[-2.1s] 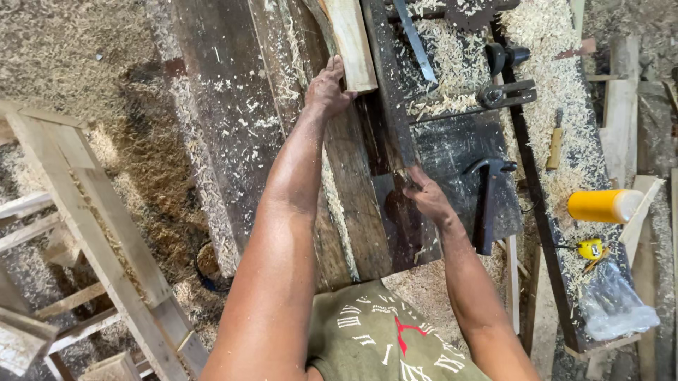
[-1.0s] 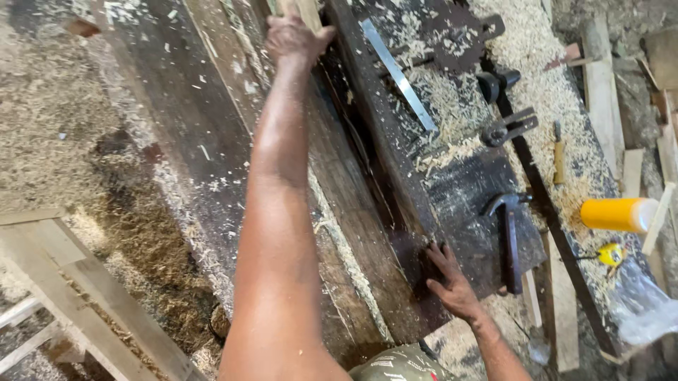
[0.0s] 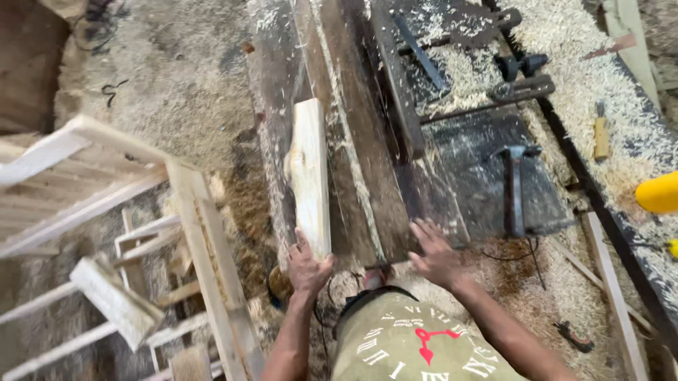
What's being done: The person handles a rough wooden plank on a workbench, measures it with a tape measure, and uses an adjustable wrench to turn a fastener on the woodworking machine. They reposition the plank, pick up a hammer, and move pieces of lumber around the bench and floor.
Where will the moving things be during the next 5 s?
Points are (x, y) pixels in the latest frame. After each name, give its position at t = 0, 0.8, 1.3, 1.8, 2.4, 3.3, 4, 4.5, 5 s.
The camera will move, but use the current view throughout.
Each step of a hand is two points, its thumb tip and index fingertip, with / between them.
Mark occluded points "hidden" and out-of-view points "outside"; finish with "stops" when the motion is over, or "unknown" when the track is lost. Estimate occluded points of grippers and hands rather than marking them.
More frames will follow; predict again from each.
rough knotty wooden plank: (309, 178) (281, 287) (393, 247) (400, 231) (396, 201) (394, 184) (388, 148) (383, 123) (378, 103)
left hand: (332, 258)/(295, 230) (330, 371)/(294, 345) (407, 314)/(390, 296) (448, 334)/(410, 290) (430, 293)/(396, 257) (424, 273)/(389, 235) (404, 237)/(378, 193) (398, 199)/(376, 155) (395, 165)/(371, 123)
right hand: (412, 256)/(416, 223) (362, 267)/(347, 279) (399, 256)/(412, 269) (424, 279)/(412, 285) (425, 252)/(423, 261) (421, 264)/(433, 254) (410, 221)/(425, 207) (404, 179)/(420, 169) (424, 182)/(433, 165)

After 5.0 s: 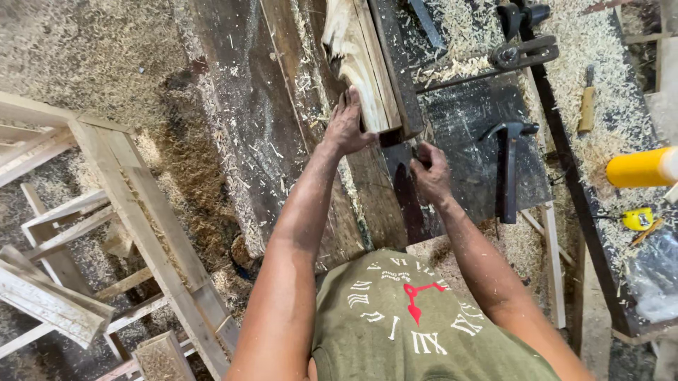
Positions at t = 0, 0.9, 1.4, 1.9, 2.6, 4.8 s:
rough knotty wooden plank: (360, 58) (357, 29) (356, 30) (360, 52) (352, 28) outside
left hand: (378, 136)/(350, 84) (374, 89)/(342, 32) (375, 103)/(345, 47) (384, 147)/(355, 97) (368, 87)/(348, 39) (260, 56)/(232, 34)
right hand: (410, 157)/(420, 138) (420, 160)/(428, 142) (419, 163)/(426, 144) (415, 158)/(428, 124) (406, 120)/(410, 86) unknown

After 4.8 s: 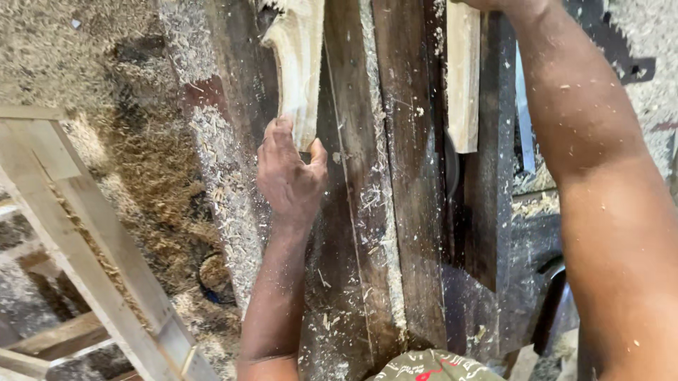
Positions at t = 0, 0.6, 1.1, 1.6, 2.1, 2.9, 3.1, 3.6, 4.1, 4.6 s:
rough knotty wooden plank: (298, 58) (296, 46) (290, 191) (321, 269) (350, 308) (406, 334) (425, 314) (426, 283) (423, 275) (422, 257)
long straight wooden strip: hidden hidden (572, 262) (496, 266) (475, 276) (501, 306) (515, 307) stops
left hand: (312, 142)/(283, 119) (311, 150)/(288, 129) (328, 292)/(305, 279) (336, 340)/(329, 317) (368, 372)/(338, 357) outside/(383, 370) (433, 379)/(407, 357) (441, 359)/(415, 342) (437, 354)/(420, 337) (435, 342)/(415, 328)

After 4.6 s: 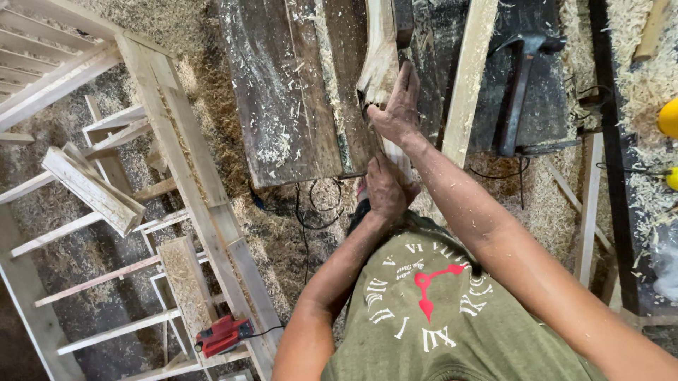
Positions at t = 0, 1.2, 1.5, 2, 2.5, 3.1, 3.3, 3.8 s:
rough knotty wooden plank: (380, 69) (378, 42) (377, 29) (378, 16) (377, 5) outside outside outside
left hand: (413, 184)/(378, 150) (404, 115)/(376, 95) (414, 106)/(370, 76) (402, 85)/(373, 53) (394, 86)/(378, 54) (393, 58)/(378, 21) (393, 52)/(377, 16) (386, 33)/outside
right hand: (374, 107)/(411, 62) (385, 84)/(429, 43) (386, 69)/(431, 28) (389, 59)/(436, 4) (394, 56)/outside (404, 59)/(411, 33) (386, 57)/(412, 23) (390, 40)/outside

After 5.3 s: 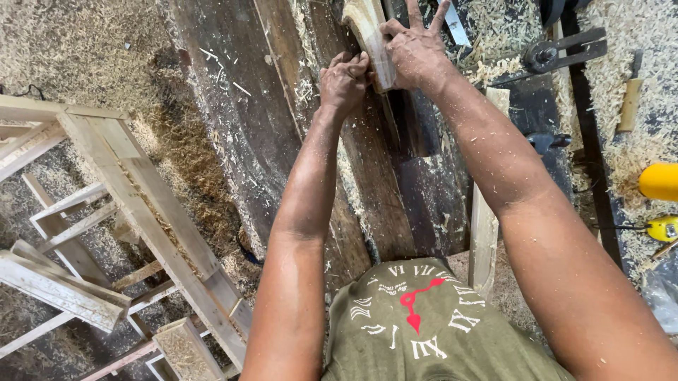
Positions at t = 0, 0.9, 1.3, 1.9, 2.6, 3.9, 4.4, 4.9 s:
rough knotty wooden plank: (367, 32) outside outside outside (263, 186) (400, 199) (393, 163) (384, 148)
left hand: (380, 65)/(379, 52) (364, 18)/outside outside outside (297, 274)/(276, 256) (448, 297)/(412, 259) (436, 276)/(396, 236) (428, 261)/(398, 223)
right hand: (395, 88)/(389, 51) (374, 49)/(376, 4) outside (544, 178)/(559, 153) (356, 256)/(340, 216) (396, 220)/(410, 193) (393, 199)/(409, 169) (384, 181)/(407, 145)

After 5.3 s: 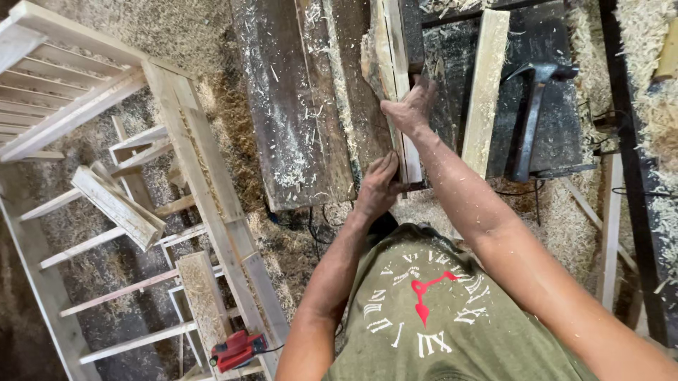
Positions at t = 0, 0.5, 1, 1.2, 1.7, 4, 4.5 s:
rough knotty wooden plank: (390, 74) (389, 52) (387, 25) (388, 14) outside outside outside
left hand: (407, 187)/(395, 155) (406, 158)/(395, 120) (408, 126)/(397, 84) (409, 117)/(398, 73) (408, 92)/(401, 48) outside outside
right hand: (387, 102)/(412, 76) (423, 123)/(424, 99) (426, 117)/(421, 83) (429, 108)/(422, 75) (431, 71)/(420, 51) outside unknown

